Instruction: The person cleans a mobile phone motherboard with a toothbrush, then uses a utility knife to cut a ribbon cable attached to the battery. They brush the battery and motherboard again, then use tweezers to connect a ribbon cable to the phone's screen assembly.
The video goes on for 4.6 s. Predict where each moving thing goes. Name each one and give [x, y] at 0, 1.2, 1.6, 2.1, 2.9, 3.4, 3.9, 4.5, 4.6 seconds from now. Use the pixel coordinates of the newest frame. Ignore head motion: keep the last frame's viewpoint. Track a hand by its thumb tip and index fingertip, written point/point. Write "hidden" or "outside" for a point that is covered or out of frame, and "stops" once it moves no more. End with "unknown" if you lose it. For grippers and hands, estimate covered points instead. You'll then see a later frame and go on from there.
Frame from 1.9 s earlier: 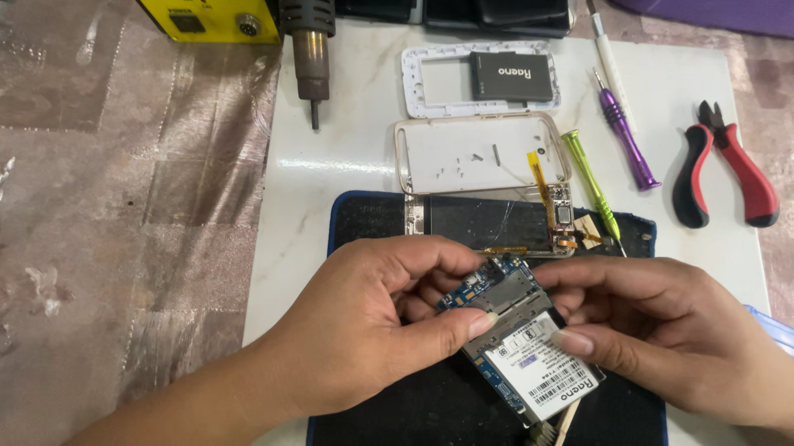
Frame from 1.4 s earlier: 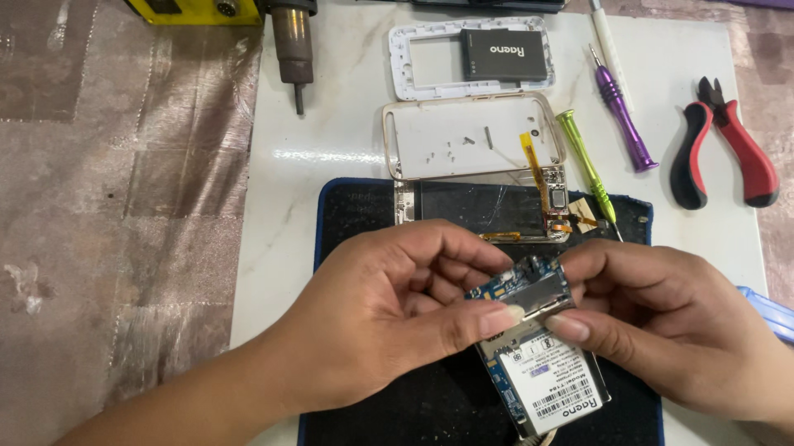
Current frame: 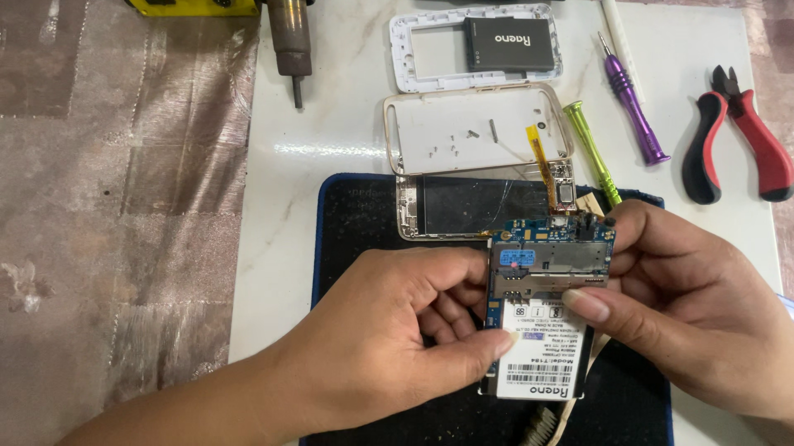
phone motherboard with white label: [547, 307] [532, 300] [530, 300] [524, 292] [441, 326] [451, 322] [456, 330] stops
left hand: [509, 351]/[518, 318] [501, 348]/[500, 323] [495, 341]/[497, 315] [484, 309]/[483, 303] [435, 307]/[458, 277] [434, 309]/[466, 277] [458, 291]/[472, 239] [456, 278]/[473, 228] [456, 278]/[473, 227]
right hand: [589, 301]/[579, 271] [575, 310]/[564, 255] [576, 305]/[568, 271] [572, 307]/[566, 270] [622, 210]/[621, 183] [558, 251]/[578, 175] [553, 250]/[574, 167] [549, 253]/[564, 150] [549, 255]/[563, 151]

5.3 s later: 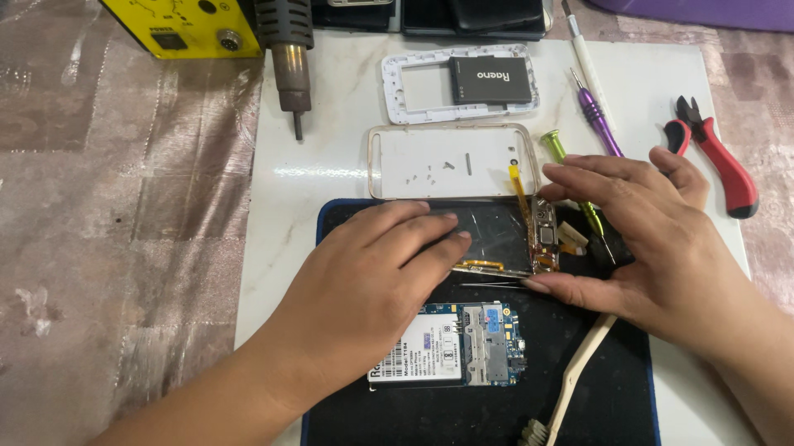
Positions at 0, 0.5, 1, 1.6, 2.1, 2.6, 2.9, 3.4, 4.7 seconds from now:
left hand: [428, 280]/[459, 236] [428, 283]/[465, 232] [451, 291]/[479, 210] [442, 279]/[484, 207] [446, 286]/[476, 204] [446, 297]/[469, 201] [439, 292]/[463, 195] [447, 289]/[468, 186] [452, 307]/[443, 299]
right hand: [540, 292]/[559, 174] [537, 300]/[576, 168] [543, 304]/[583, 179] [536, 287]/[566, 187] [530, 292]/[555, 190] [541, 300]/[554, 199] [546, 303]/[550, 218] [555, 300]/[557, 220] [557, 314]/[536, 285]

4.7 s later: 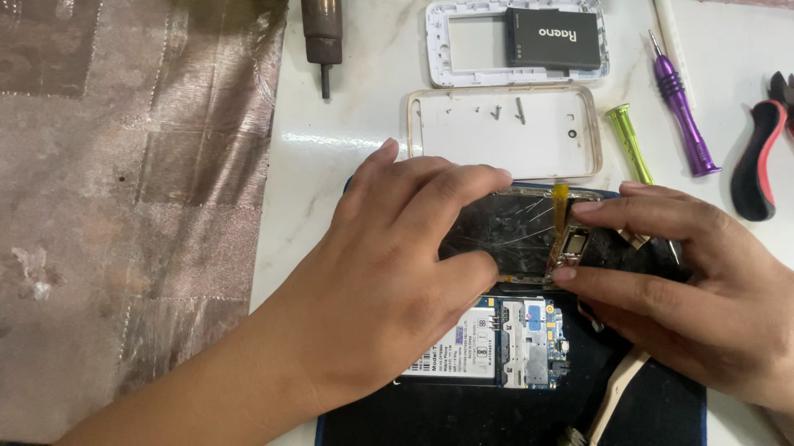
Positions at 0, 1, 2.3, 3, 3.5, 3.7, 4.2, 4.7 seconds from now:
phone motherboard with white label: [486, 343] [486, 343] [495, 354] [519, 362] [528, 368] [513, 363] stops
cracked phone screen assembly: [499, 235] [483, 215] [491, 238] [494, 244] stops
left hand: [476, 296]/[466, 286] [463, 288]/[475, 286] [442, 342]/[442, 326] [457, 360]/[432, 341] [465, 367]/[446, 346] [466, 362]/[445, 334] [452, 357]/[453, 315] [469, 362]/[452, 337]
right hand: [583, 309]/[565, 277] [539, 311]/[523, 284] [558, 343]/[524, 303] [552, 346]/[526, 316] [554, 345]/[526, 318] [551, 341]/[526, 321] [561, 342]/[535, 321] [556, 339]/[529, 321]

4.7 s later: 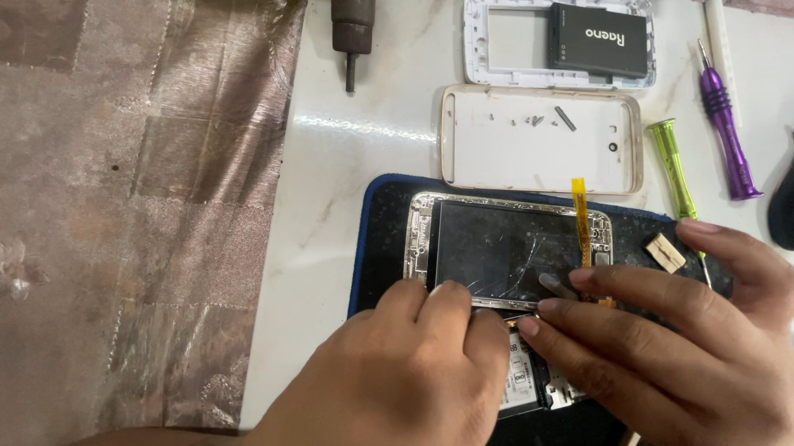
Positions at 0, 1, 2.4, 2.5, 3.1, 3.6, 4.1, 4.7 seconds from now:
phone motherboard with white label: [522, 374] [522, 375] [520, 382] [519, 382] [514, 386] [517, 392] [509, 386] [515, 389]
left hand: [473, 374]/[456, 346] [477, 374]/[458, 332] [474, 395]/[459, 362] [478, 396]/[455, 369] [476, 395]/[452, 342] [479, 386]/[453, 352] [472, 392]/[445, 350] [479, 396]/[450, 355]
right hand: [563, 353]/[537, 334] [557, 357]/[544, 337] [542, 361]/[527, 347] [541, 364]/[527, 348] [546, 359]/[523, 354] [536, 370]/[527, 356] [539, 364]/[521, 351] [540, 366]/[526, 357]

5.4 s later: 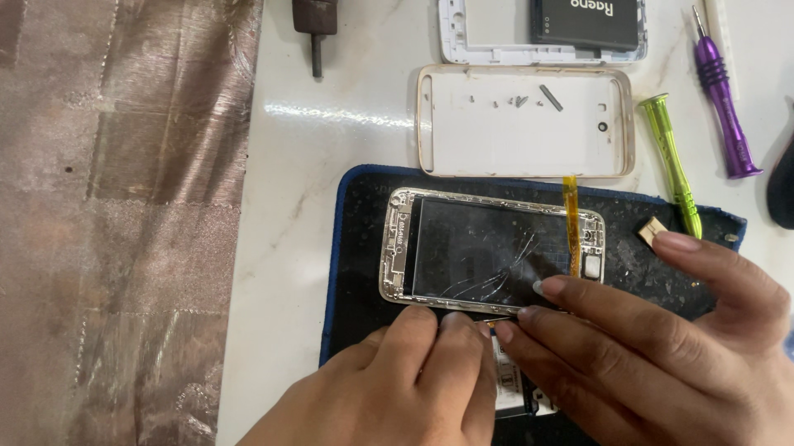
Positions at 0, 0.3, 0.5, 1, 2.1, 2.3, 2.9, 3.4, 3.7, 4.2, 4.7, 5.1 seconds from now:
left hand: [474, 382]/[446, 336] [475, 378]/[447, 337] [469, 383]/[453, 348] [466, 391]/[448, 344] [458, 400]/[460, 366] [456, 399]/[459, 369] [458, 404]/[460, 374] [454, 403]/[456, 374] [457, 401]/[460, 372] [457, 398]/[463, 364] [455, 403]/[464, 372] [452, 397]/[457, 362]
right hand: [539, 355]/[520, 345] [527, 351]/[510, 340] [531, 360]/[507, 346] [528, 362]/[505, 345] [522, 363]/[508, 342] [522, 358]/[509, 341] [528, 365]/[515, 344] [531, 364]/[517, 345] [529, 350]/[518, 347] [526, 356]/[526, 355] [527, 357]/[527, 355] [527, 366]/[511, 346]

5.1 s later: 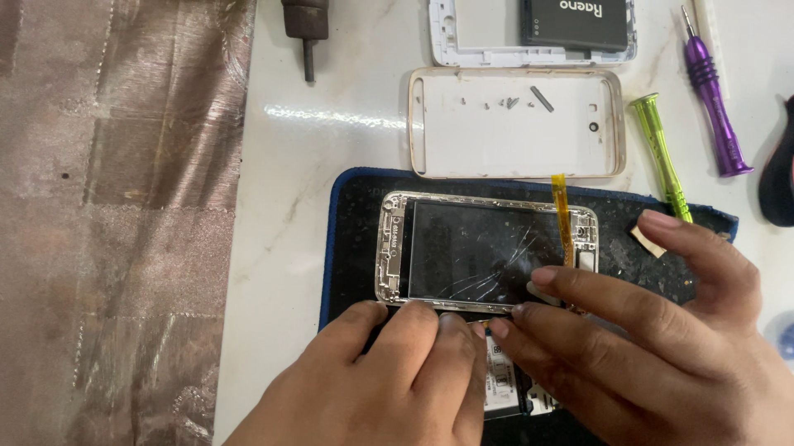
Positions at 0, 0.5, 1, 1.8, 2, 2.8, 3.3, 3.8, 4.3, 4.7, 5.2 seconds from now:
phone motherboard with white label: [501, 374] [502, 374] [508, 372] [502, 371] [505, 373] [503, 364] [499, 361] [484, 354] [472, 347] [461, 339] [461, 331]
cracked phone screen assembly: [486, 254] [487, 253] [487, 250] [484, 250] [483, 251] [476, 250] [471, 248] [463, 246] [449, 244] stops
left hand: [452, 398]/[456, 363] [451, 400]/[457, 368] [459, 397]/[457, 363] [448, 398]/[449, 367] [459, 396]/[460, 361] [446, 385]/[446, 349] [441, 374]/[444, 338] [436, 403]/[442, 324] [414, 355]/[432, 315] [413, 343]/[431, 305] [416, 334]/[431, 302]
right hand: [526, 365]/[509, 346] [529, 365]/[509, 349] [541, 354]/[512, 336] [539, 361]/[514, 342] [527, 370]/[514, 341] [549, 330]/[535, 304] [565, 293]/[557, 272] [590, 236]/[571, 205] [549, 280]/[549, 222] [659, 292]/[626, 255] outside

